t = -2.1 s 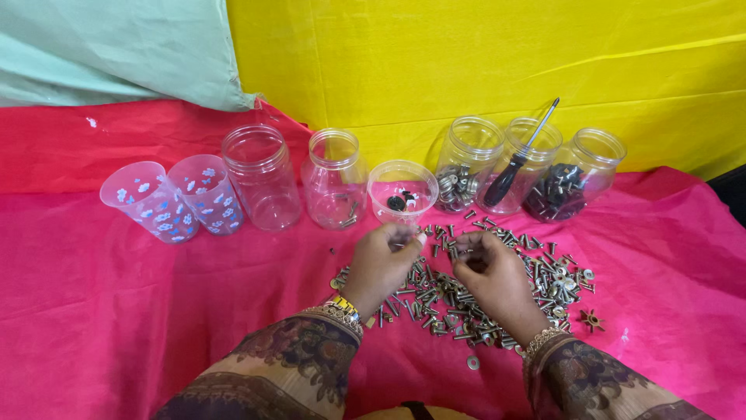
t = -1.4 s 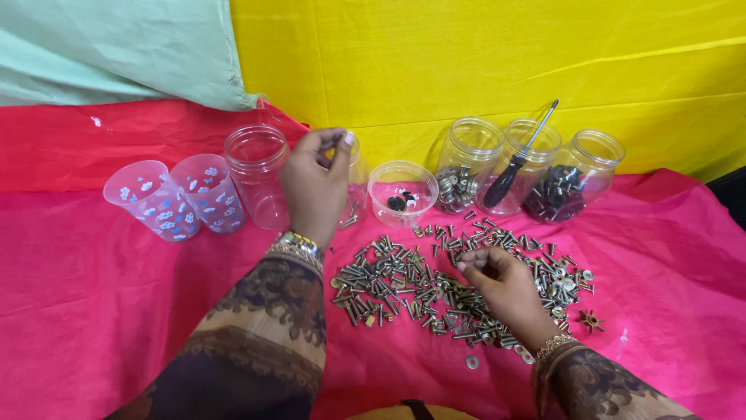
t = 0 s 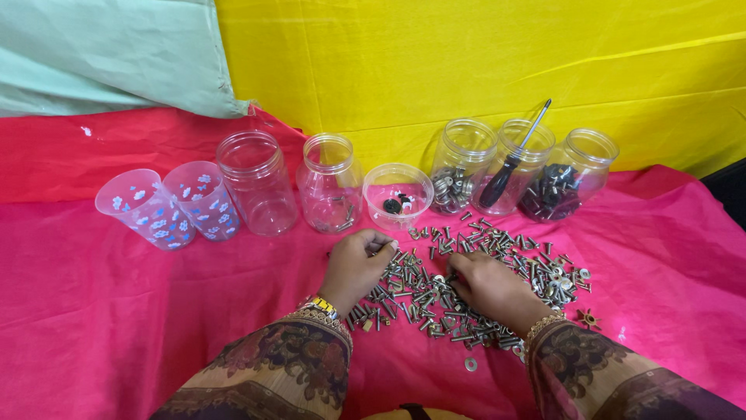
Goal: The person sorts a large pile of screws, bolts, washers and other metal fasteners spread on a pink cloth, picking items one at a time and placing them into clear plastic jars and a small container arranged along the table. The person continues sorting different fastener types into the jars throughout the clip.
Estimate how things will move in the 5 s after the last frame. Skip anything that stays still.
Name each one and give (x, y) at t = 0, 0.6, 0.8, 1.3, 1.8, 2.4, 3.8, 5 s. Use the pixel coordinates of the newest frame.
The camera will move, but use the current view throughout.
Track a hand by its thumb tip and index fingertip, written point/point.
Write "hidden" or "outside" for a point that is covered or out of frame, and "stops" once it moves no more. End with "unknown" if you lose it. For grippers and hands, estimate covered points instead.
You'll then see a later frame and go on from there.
small metal screw: hidden (429, 253) (421, 240) (319, 138) hidden hidden hidden hidden
small metal screw: hidden hidden hidden hidden (447, 272) (419, 255) hidden hidden
left hand: (395, 245)/(388, 245) (422, 254)/(418, 249) (418, 243)/(426, 244) (324, 138)/(317, 134) (321, 145)/(314, 132) (415, 256)/(417, 256) (386, 261)/(382, 253) (410, 262)/(411, 258)
right hand: (456, 284)/(455, 269) (434, 262)/(436, 249) (424, 250)/(424, 239) (445, 283)/(444, 275) (453, 275)/(449, 267) (422, 267)/(423, 245) (420, 303)/(417, 280) (416, 269)/(415, 247)

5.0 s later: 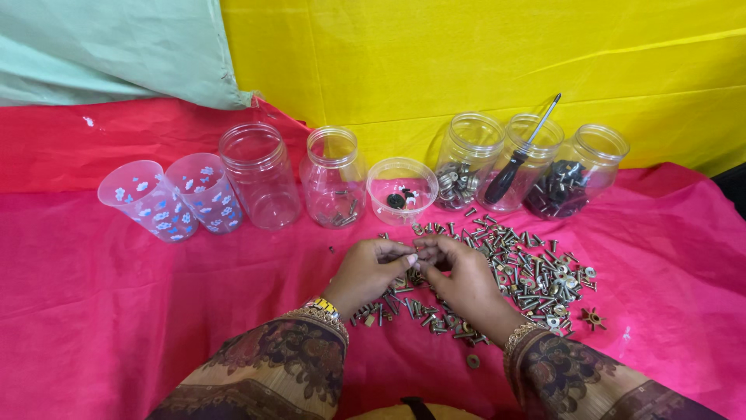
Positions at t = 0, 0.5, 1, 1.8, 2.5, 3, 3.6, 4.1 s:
small metal screw: (415, 254) (330, 138) hidden hidden hidden hidden hidden hidden
small metal screw: hidden (431, 279) (427, 266) (349, 156) hidden hidden hidden hidden
small metal screw: hidden hidden hidden hidden hidden (501, 257) (427, 252) (327, 152)
left hand: (412, 258)/(413, 254) (325, 141)/(320, 132) (351, 175)/(345, 163) (343, 162)/(338, 154) (366, 218)/(359, 199) (409, 274)/(402, 260) (424, 254)/(424, 246) (327, 155)/(322, 144)
right hand: (418, 265)/(417, 242) (434, 283)/(435, 276) (434, 270)/(434, 263) (440, 288)/(444, 271) (491, 262)/(495, 241) (500, 263)/(505, 258) (445, 270)/(444, 250) (473, 257)/(473, 250)

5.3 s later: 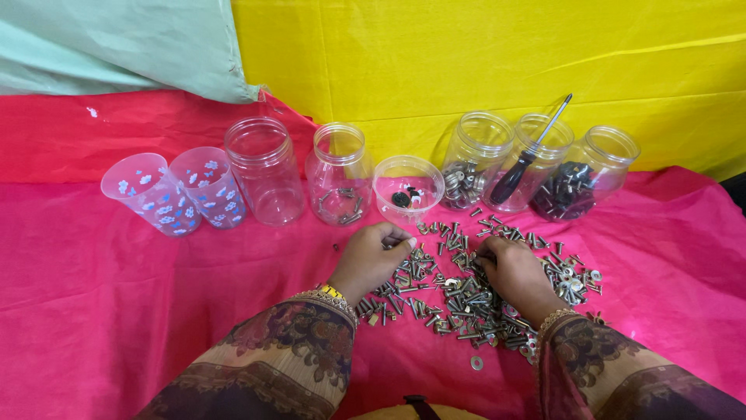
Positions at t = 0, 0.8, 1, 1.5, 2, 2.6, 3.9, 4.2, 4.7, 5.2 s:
small metal screw: hidden (438, 254) (435, 249) (344, 127) hidden hidden hidden hidden hidden hidden
small metal screw: hidden hidden hidden (463, 237) (452, 224) (373, 139) hidden hidden hidden hidden
left hand: (412, 243)/(406, 240) (432, 259)/(425, 250) (430, 252)/(427, 248) (345, 132)/(335, 129) (416, 205)/(411, 201) (363, 145)/(360, 141) (393, 276)/(391, 245) (395, 276)/(395, 262) (393, 267)/(392, 260) (426, 258)/(432, 254)
right hand: (479, 261)/(482, 255) (444, 262)/(446, 251) (440, 257)/(442, 245) (465, 241)/(464, 244) (462, 225)/(458, 222) (474, 233)/(468, 243) (436, 290)/(430, 266) (426, 277)/(399, 244) (439, 270)/(435, 255) (434, 262)/(430, 252)

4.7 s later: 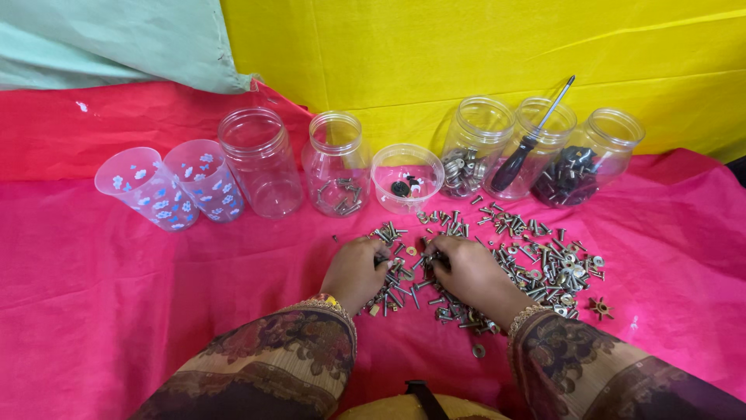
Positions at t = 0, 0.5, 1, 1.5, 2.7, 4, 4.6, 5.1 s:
small metal screw: hidden (425, 246) (339, 133) hidden hidden hidden hidden hidden
small metal screw: hidden hidden (426, 250) (426, 233) hidden hidden hidden hidden
left hand: (389, 264)/(387, 256) (421, 254)/(427, 249) (344, 139)/(335, 134) (380, 185)/(372, 172) (327, 133)/(322, 118) (384, 254)/(395, 235) (398, 253)/(392, 247) (387, 268)/(391, 264)
right hand: (435, 266)/(431, 250) (429, 257)/(426, 248) (429, 256)/(432, 252) (434, 242)/(434, 229) (440, 255)/(440, 248) (421, 281)/(407, 260) (425, 278)/(423, 271) (423, 282)/(421, 274)

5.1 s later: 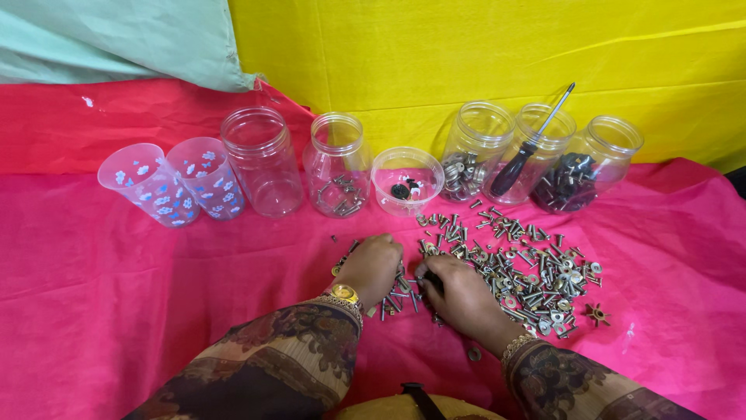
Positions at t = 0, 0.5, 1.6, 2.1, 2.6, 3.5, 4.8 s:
small metal screw: hidden (414, 281) (422, 246) (405, 216) hidden hidden hidden
left hand: (388, 267)/(392, 263) (385, 193)/(381, 172) (382, 203)/(378, 196) (403, 221)/(404, 213) (330, 125)/(317, 103) (367, 268)/(369, 256) (373, 254)/(369, 247)
right hand: (424, 282)/(423, 274) (421, 281)/(422, 273) (424, 252)/(427, 243) (421, 248)/(419, 232) (430, 260)/(426, 254) (408, 296)/(402, 273) (431, 270)/(433, 258)

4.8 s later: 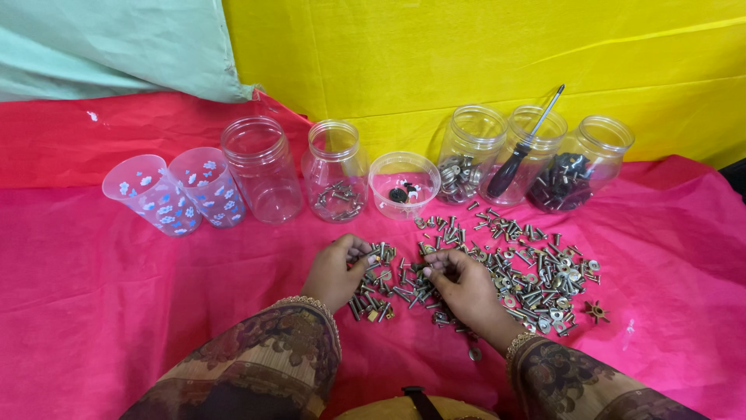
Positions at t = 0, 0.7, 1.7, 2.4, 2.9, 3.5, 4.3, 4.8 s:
small metal screw: (372, 254) (324, 135) hidden hidden hidden hidden hidden hidden
small metal screw: (427, 267) (424, 266) (373, 178) hidden hidden hidden hidden hidden
small metal screw: hidden hidden hidden hidden hidden (395, 301) (380, 204) hidden
left hand: (370, 258)/(365, 251) (324, 134)/(320, 115) (377, 184)/(367, 176) (335, 195)/(327, 190) (377, 296)/(375, 275) (379, 295)/(382, 282) (378, 210)/(380, 199) (327, 144)/(320, 121)
right hand: (426, 272)/(428, 261) (427, 271)/(426, 262) (425, 264)/(425, 262) (417, 278)/(417, 269) (412, 292)/(405, 275) (400, 311)/(403, 299) (412, 284)/(413, 281) (410, 283)/(412, 279)

